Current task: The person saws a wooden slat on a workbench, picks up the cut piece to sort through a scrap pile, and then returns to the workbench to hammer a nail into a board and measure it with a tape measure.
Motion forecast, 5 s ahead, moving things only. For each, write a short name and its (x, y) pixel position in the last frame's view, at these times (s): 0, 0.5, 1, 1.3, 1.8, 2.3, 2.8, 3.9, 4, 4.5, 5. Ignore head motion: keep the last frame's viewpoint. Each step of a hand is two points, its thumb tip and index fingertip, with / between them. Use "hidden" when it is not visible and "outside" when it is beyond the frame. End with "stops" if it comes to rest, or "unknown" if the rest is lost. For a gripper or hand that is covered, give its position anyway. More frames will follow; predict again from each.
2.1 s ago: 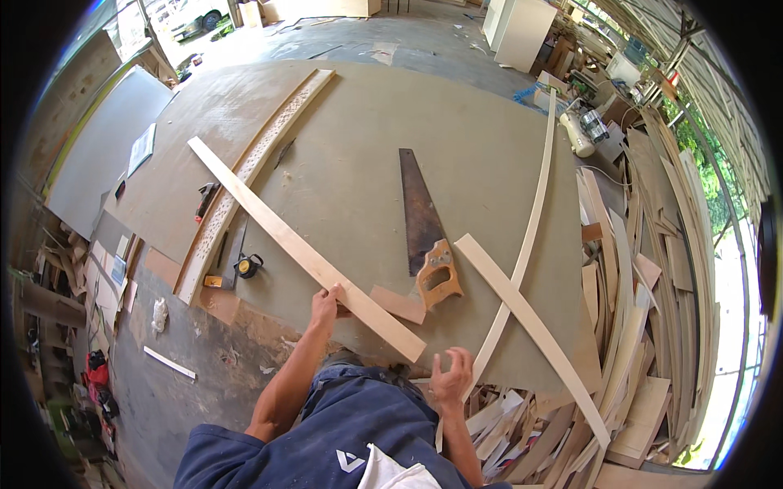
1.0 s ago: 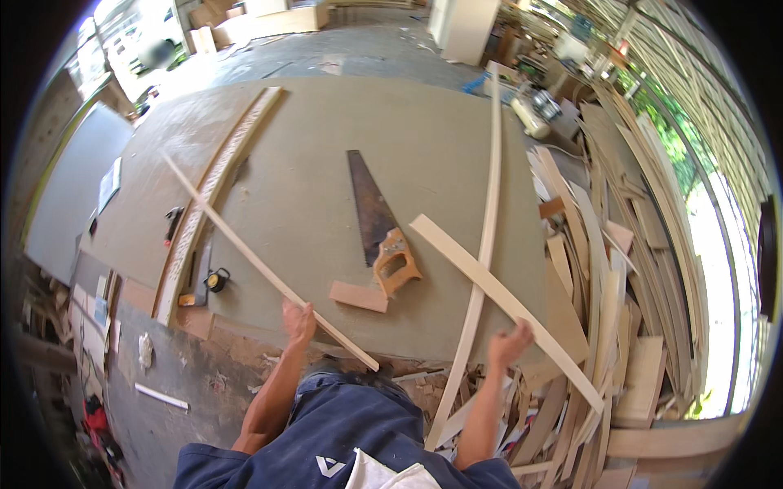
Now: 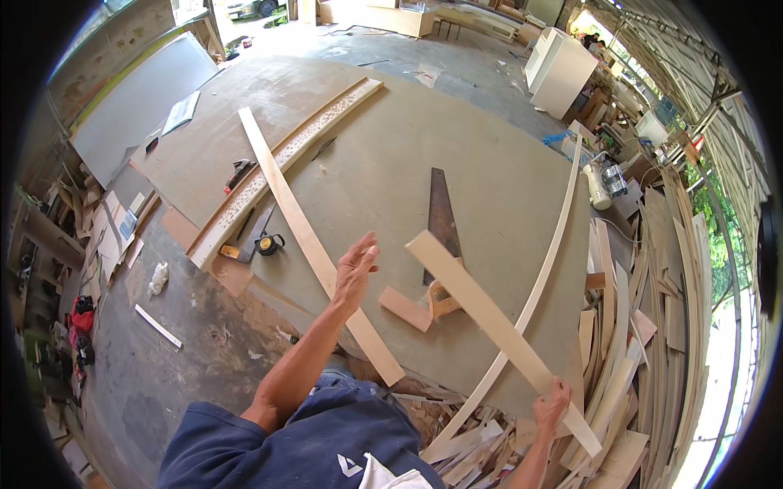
shorter pale wooden slat: (504, 336) (420, 340) (376, 335) (358, 314) (304, 277) (307, 248) (308, 233) (318, 247) (323, 246) (464, 292) (487, 350)
very long thin wooden strip: (540, 284) (540, 284) (540, 284) (540, 284) (540, 284) (540, 284) (540, 284) (540, 284) (540, 284) (540, 284) (500, 335)
left hand: (374, 250)/(371, 235) (277, 258)/(282, 251) (226, 252)/(231, 248) (219, 226)/(226, 222) (253, 266)/(274, 250) (275, 204)/(282, 215) (285, 181)/(280, 180) (287, 163)/(268, 159) (284, 156)/(280, 161) (344, 245)/(348, 242) (429, 350)/(434, 349)
right hand: (544, 399)/(558, 379) (499, 404)/(502, 381) (478, 404)/(475, 377) (454, 394)/(452, 365) (351, 336)/(359, 302) (354, 352)/(386, 321) (348, 340)/(370, 320) (331, 301)/(357, 288) (339, 311)/(366, 300) (397, 418)/(422, 431) (402, 449)/(418, 457)

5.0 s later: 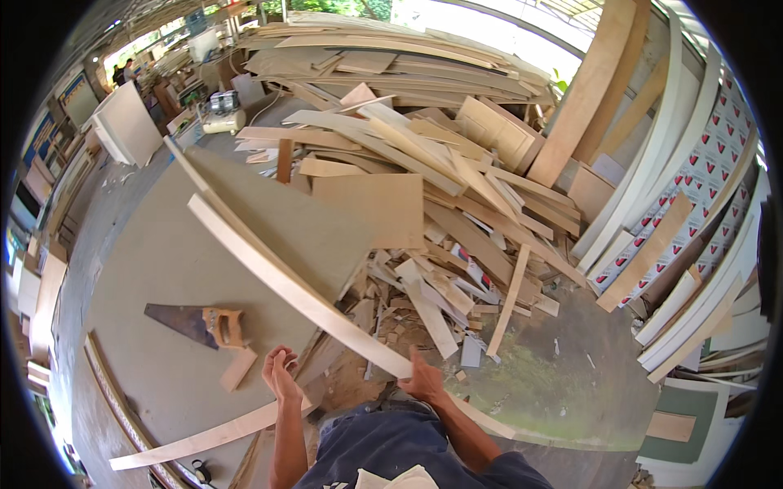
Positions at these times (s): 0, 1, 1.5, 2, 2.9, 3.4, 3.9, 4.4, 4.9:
long pale wooden slat: (214, 436) (214, 436) (214, 436) (214, 436) (214, 436) (214, 436) (214, 436) (214, 436) (186, 438)
shorter pale wooden slat: (294, 290) (365, 263) (389, 229) (393, 209) (387, 176) (374, 150) (409, 164) (409, 164) hidden
very long thin wooden strip: (288, 271) (372, 269) (398, 239) (401, 219) (401, 190) (401, 177) (414, 176) (414, 176) hidden
left hand: (281, 351)/(282, 345) (365, 261)/(374, 267) (381, 226)/(383, 230) (391, 223)/(395, 225) (333, 234)/(325, 230) (393, 422)/(390, 428) (456, 418)/(454, 420) (419, 427)/(418, 426) outside
right hand: (400, 376)/(413, 358) (484, 358)/(495, 347) (492, 315)/(505, 303) (488, 287)/(499, 280) (497, 248)/(506, 238) (472, 204)/(479, 192) (489, 212)/(500, 203) (456, 271)/(458, 269) (290, 395)/(268, 379)

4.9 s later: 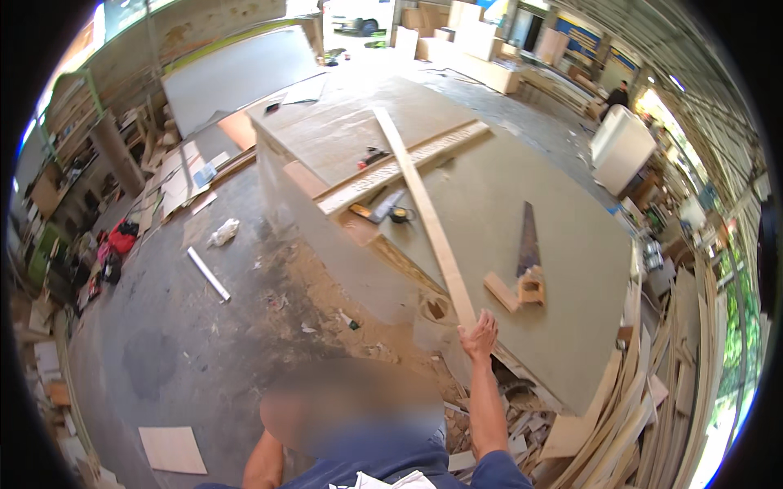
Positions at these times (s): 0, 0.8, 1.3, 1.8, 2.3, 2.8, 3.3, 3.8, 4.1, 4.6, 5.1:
long pale wooden slat: (426, 210) (375, 165) (329, 144) (329, 123) stops
small wooden offcut: (502, 292) (502, 292) (502, 292) (502, 292) (502, 292) (502, 292) (502, 292) (502, 292) (502, 292) (509, 307) (526, 368)
black and yellow tape measure: (400, 215) (400, 215) (400, 215) (384, 202) (316, 151) (306, 144) (304, 136) stops
try square with yellow handle: (378, 210) (378, 210) (378, 210) (378, 210) (378, 210) (378, 210) (397, 218) (345, 149) (332, 147) stops
dark pencil: hidden hidden (379, 198) (379, 198) (379, 198) (403, 217) (405, 239) (356, 165) (393, 201) (490, 297) (521, 376)
left hand: (290, 399)/(292, 401) (347, 243)/(352, 247) (267, 190)/(266, 189) (281, 152)/(277, 150) (323, 157)/(324, 158) (309, 155)/(310, 142) (327, 180)/(331, 168) (332, 188)/(345, 165) (322, 173)/(331, 158) (334, 177)/(336, 167) (327, 200)/(326, 191)
right hand: (463, 328)/(483, 312) (344, 235)/(354, 238) (393, 227)/(417, 225) (380, 202)/(399, 217) (378, 214)/(387, 213) (394, 231)/(401, 232) (396, 247)/(403, 253) (350, 168)/(348, 172) (390, 205)/(391, 212) (488, 316)/(503, 305) (514, 386)/(528, 380)

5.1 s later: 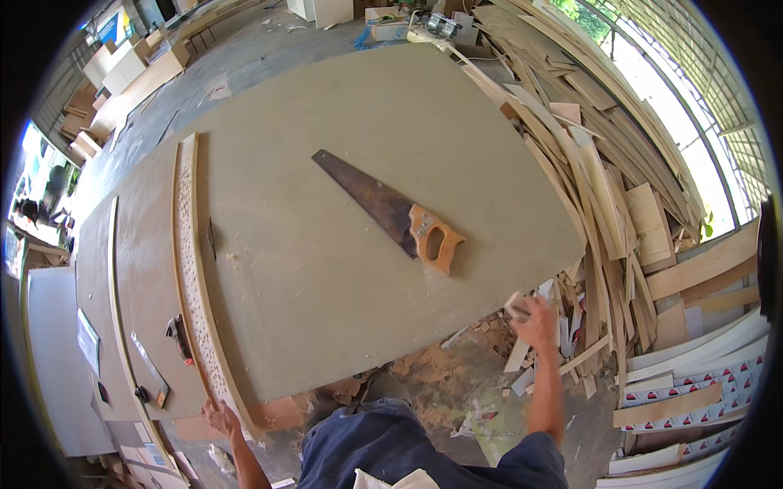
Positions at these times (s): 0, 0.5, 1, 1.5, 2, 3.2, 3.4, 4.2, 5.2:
hand saw with wooden handle: (391, 211) (391, 211) (385, 218) (218, 331) (154, 356) (139, 349) stops
dark pencil: (520, 312) (507, 223) (441, 239) (271, 370) (185, 374) (170, 367) stops
claw hammer with red and black handle: (181, 340) (181, 340) (181, 340) (181, 340) (181, 340) (184, 333) (191, 329) (177, 368) (231, 364)
white speckled board with wooden edges and crosspiece: (193, 281) (194, 262) (193, 289) (187, 302) (187, 302) (217, 284) (215, 287) (149, 332) (170, 317)
left hand: (221, 400)/(209, 397) (229, 387)/(217, 387) (245, 397)/(235, 394) (254, 389)/(259, 386) (172, 389)/(175, 392) (211, 341)/(196, 327) (211, 336)/(196, 322) (195, 382)/(183, 364) (221, 382)/(205, 362)
right hand: (520, 318)/(523, 298) (500, 231)/(511, 213) (440, 250)/(449, 246) (280, 372)/(286, 371) (200, 378)/(206, 372) (325, 396)/(336, 390) (324, 398)/(332, 393) (204, 375)/(198, 371) (234, 354)/(243, 357)

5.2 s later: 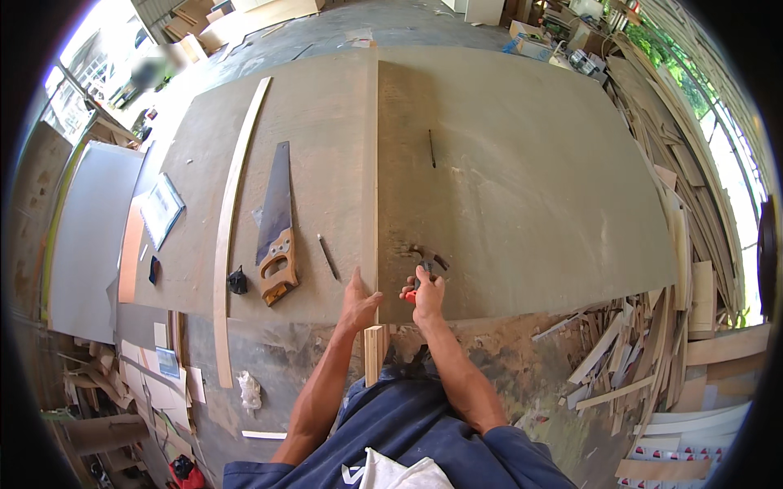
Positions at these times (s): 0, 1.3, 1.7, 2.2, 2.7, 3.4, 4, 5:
claw hammer with red and black handle: (422, 271) (382, 266) (382, 266) (390, 233) (415, 233) (386, 217) (488, 258) (512, 281)
white speckled board with wooden edges and crosspiece: (371, 196) (357, 196) (351, 196) (358, 210) (352, 228) (338, 248) (370, 195) (390, 188)
left hand: (379, 293)/(362, 266) (371, 300)/(352, 263) (360, 306)/(342, 270) (351, 345)/(337, 307) (333, 400)/(325, 365) (333, 425)/(323, 389) (396, 305)/(381, 267) (341, 266)/(328, 255)
right hand: (419, 265)/(421, 272) (397, 263)/(406, 265) (387, 261)/(392, 263) (387, 225)/(391, 232) (417, 221)/(418, 228) (390, 208)/(393, 212) (484, 259)/(486, 259) (507, 289)/(517, 286)

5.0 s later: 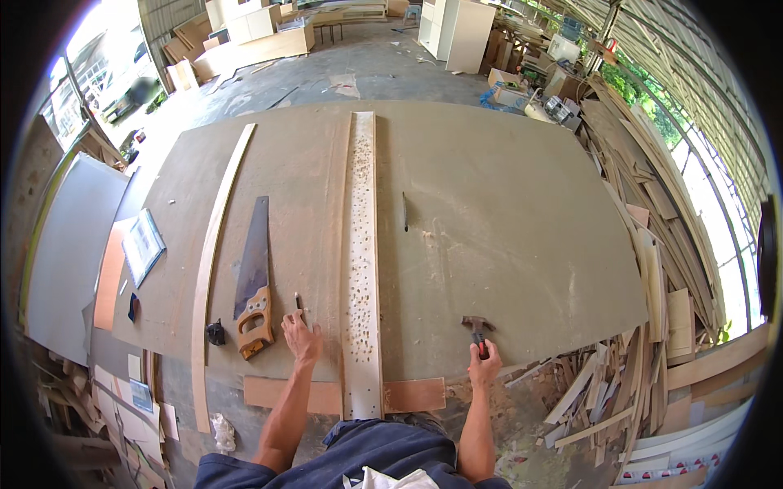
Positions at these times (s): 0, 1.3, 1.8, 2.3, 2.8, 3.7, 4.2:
black and yellow tape measure: (215, 333) (210, 331) (418, 378) (451, 363) (441, 355) (482, 265) (461, 224)
left hand: (313, 324)/(301, 312) (223, 333)/(201, 322) (403, 389)/(422, 344) (448, 347)/(442, 345) (432, 342)/(426, 343) (379, 328)/(337, 312) (382, 362)/(340, 334)
right hand: (475, 344)/(485, 341) (484, 373)/(488, 365) (428, 348)/(402, 357) (450, 347)/(438, 347) (444, 350)/(431, 338) (475, 264)/(475, 264) (453, 225)/(455, 225)

